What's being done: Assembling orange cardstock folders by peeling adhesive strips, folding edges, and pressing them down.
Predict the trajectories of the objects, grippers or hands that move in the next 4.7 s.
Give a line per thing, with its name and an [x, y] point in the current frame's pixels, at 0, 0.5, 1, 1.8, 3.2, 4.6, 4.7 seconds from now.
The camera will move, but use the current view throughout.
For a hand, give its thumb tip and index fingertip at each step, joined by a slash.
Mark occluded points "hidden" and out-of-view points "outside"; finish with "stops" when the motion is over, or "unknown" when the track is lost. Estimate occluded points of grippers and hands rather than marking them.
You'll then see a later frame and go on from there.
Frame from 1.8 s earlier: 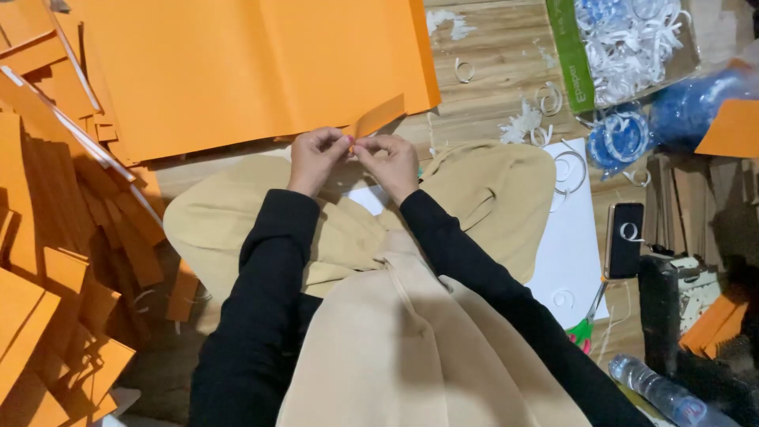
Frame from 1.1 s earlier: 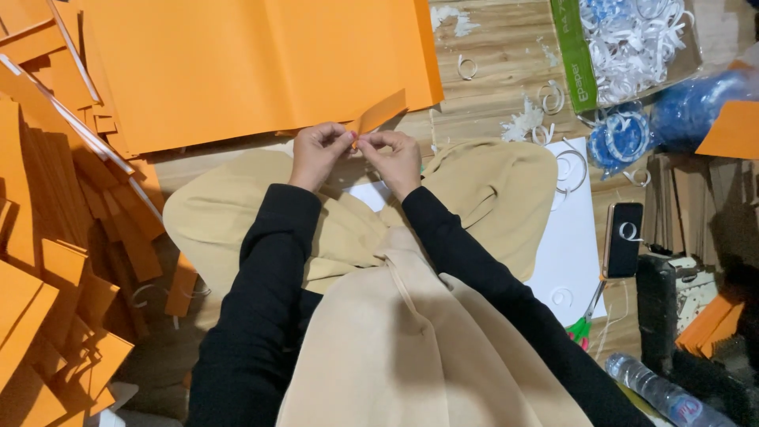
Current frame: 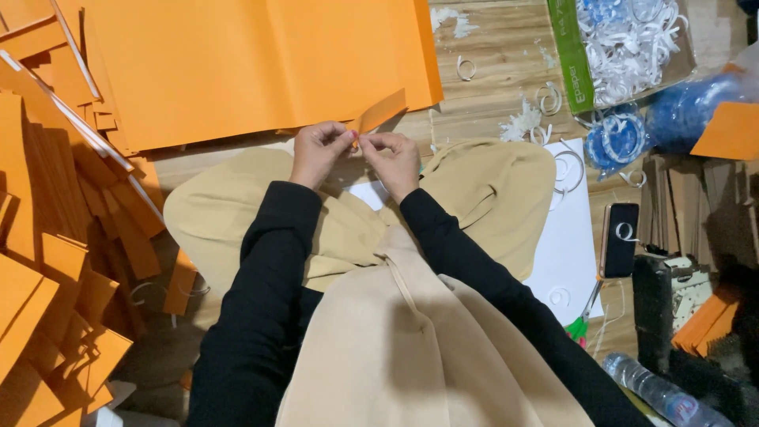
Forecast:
orange cardstock adhesive strip: [377, 114] [376, 112] [375, 111] [375, 112] [368, 108] [359, 74] [358, 74]
left hand: [354, 133]/[355, 137] [354, 134]/[355, 137] [355, 132]/[355, 137] [355, 132]/[353, 136] [335, 126]/[330, 132] [363, 79]/[359, 83] [363, 77]/[359, 82]
right hand: [361, 144]/[360, 138] [358, 146]/[360, 138] [359, 144]/[361, 136] [365, 147]/[368, 145] [373, 129]/[380, 119] [451, 57]/[446, 49] [459, 55]/[455, 45]

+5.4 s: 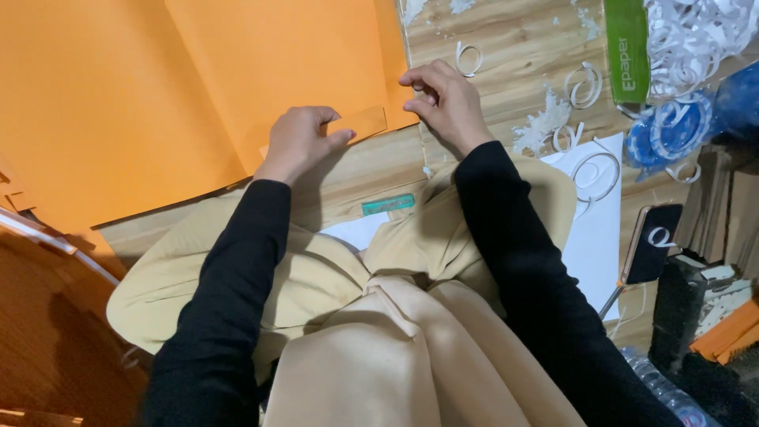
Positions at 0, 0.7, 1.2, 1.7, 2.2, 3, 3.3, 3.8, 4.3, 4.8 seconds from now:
orange cardstock adhesive strip: [334, 129] [344, 123] [344, 123] [344, 123] [344, 124] [346, 125] [347, 125] [337, 133] [321, 140] [328, 138]
left hand: [353, 132]/[341, 134] [368, 129]/[350, 118] [367, 127]/[351, 133] [367, 127]/[350, 132] [366, 128]/[350, 131] [366, 128]/[349, 118] [367, 127]/[333, 112] [353, 152]/[330, 135] [291, 163]/[272, 172] [287, 158]/[275, 166]
right hand: [408, 103]/[403, 84] [406, 105]/[405, 84] [408, 105]/[405, 85] [406, 105]/[404, 85] [398, 109]/[404, 85] [385, 122]/[407, 84] [380, 125]/[404, 83] stops

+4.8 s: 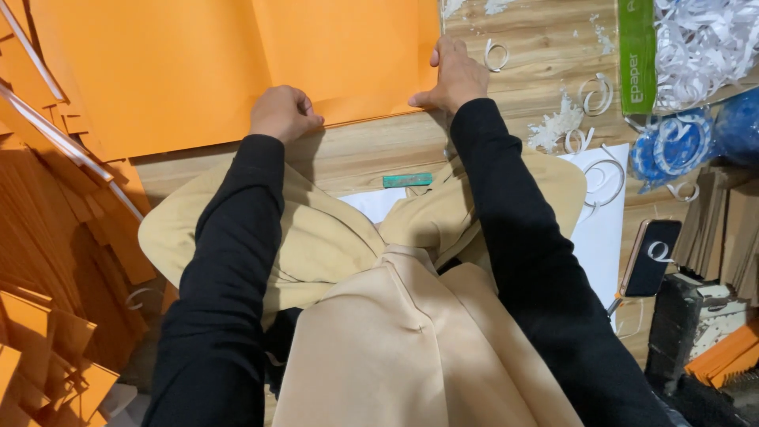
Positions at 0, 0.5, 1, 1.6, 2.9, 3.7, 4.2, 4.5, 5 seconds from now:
orange cardstock folder: [255, 62] [254, 64] [255, 64] [256, 59] [255, 60] [257, 9] [260, 24] [351, 21] [353, 26]
left hand: [321, 119]/[309, 123] [320, 119]/[310, 123] [321, 118]/[311, 121] [371, 136]/[388, 108] [322, 152]/[312, 131] [218, 133]/[196, 146] [226, 113]/[212, 117] [374, 128]/[369, 85] [366, 98]/[349, 61]
right hand: [407, 102]/[437, 67] [407, 104]/[436, 66] [408, 102]/[437, 66] [407, 100]/[439, 66] [422, 147]/[422, 113] [468, 119]/[482, 90] [458, 108]/[438, 84] [453, 106]/[433, 83] [442, 85]/[449, 73]

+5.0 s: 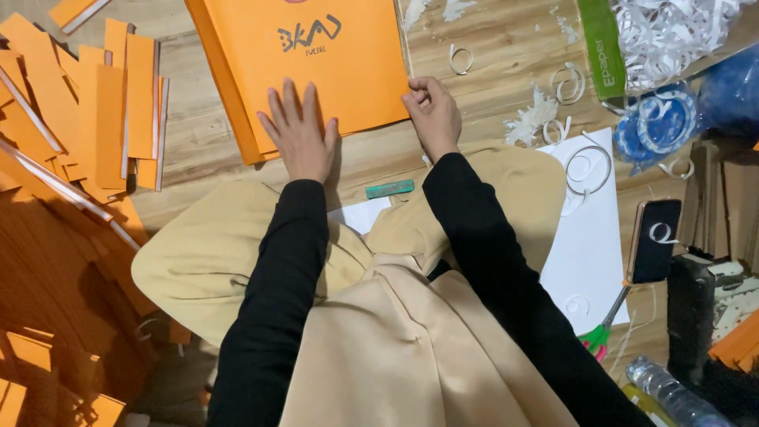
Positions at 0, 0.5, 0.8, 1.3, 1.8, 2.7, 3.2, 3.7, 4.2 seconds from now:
left hand: [334, 118]/[312, 86] [367, 121]/[364, 84] [394, 113]/[395, 77] [407, 120]/[396, 74] [404, 116]/[390, 71] [400, 113]/[395, 115] [401, 111]/[398, 112] stops
right hand: [404, 97]/[410, 85] [400, 97]/[406, 72] [419, 92]/[415, 77] [412, 99]/[410, 92] [409, 98]/[407, 93] stops

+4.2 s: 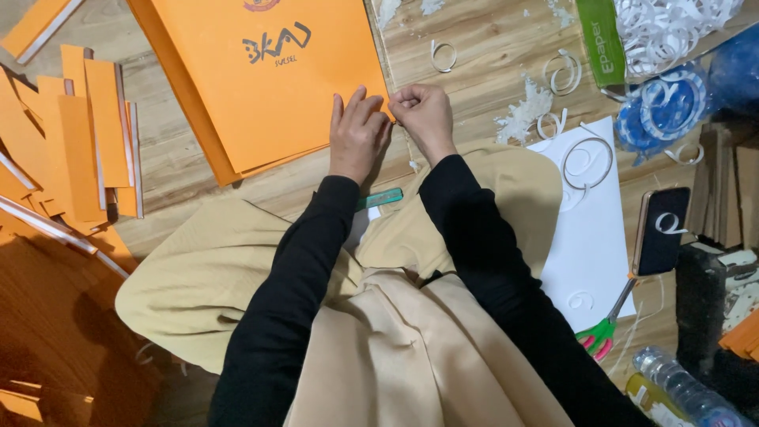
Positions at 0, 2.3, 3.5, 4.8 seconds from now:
orange cardstock folder: [273, 64] [276, 27] [283, 37] outside
right hand: [391, 107]/[390, 101] [383, 80]/[372, 64] [382, 108]/[382, 86] [376, 125]/[395, 80]

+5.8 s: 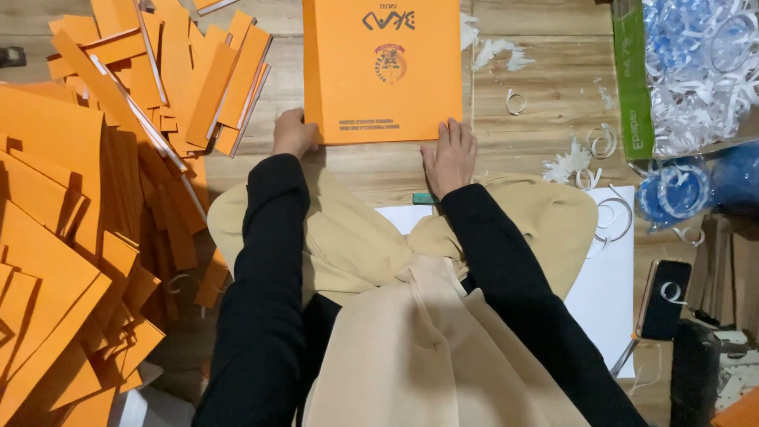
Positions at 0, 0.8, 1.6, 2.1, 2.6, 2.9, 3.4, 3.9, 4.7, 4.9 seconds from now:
orange cardstock folder: [385, 62] [391, 67] [451, 67] [455, 52] [450, 74] stops
orange cardstock adhesive strip: [211, 95] [211, 95] [210, 93] [179, 43] [423, 152] [417, 148] [411, 146] [403, 148] stops
left hand: [316, 127]/[314, 120] [332, 131]/[329, 128] [253, 98]/[232, 85] [180, 73]/[173, 78] [413, 154]/[403, 164] [391, 146]/[372, 117] [379, 147]/[376, 150] [382, 151]/[383, 154] stops
right hand: [422, 145]/[441, 126] [355, 136]/[355, 134] [500, 134]/[506, 119] [482, 137]/[488, 126] [461, 147]/[454, 156] [455, 155]/[455, 151] [419, 171]/[416, 166] [387, 167]/[390, 165] stops

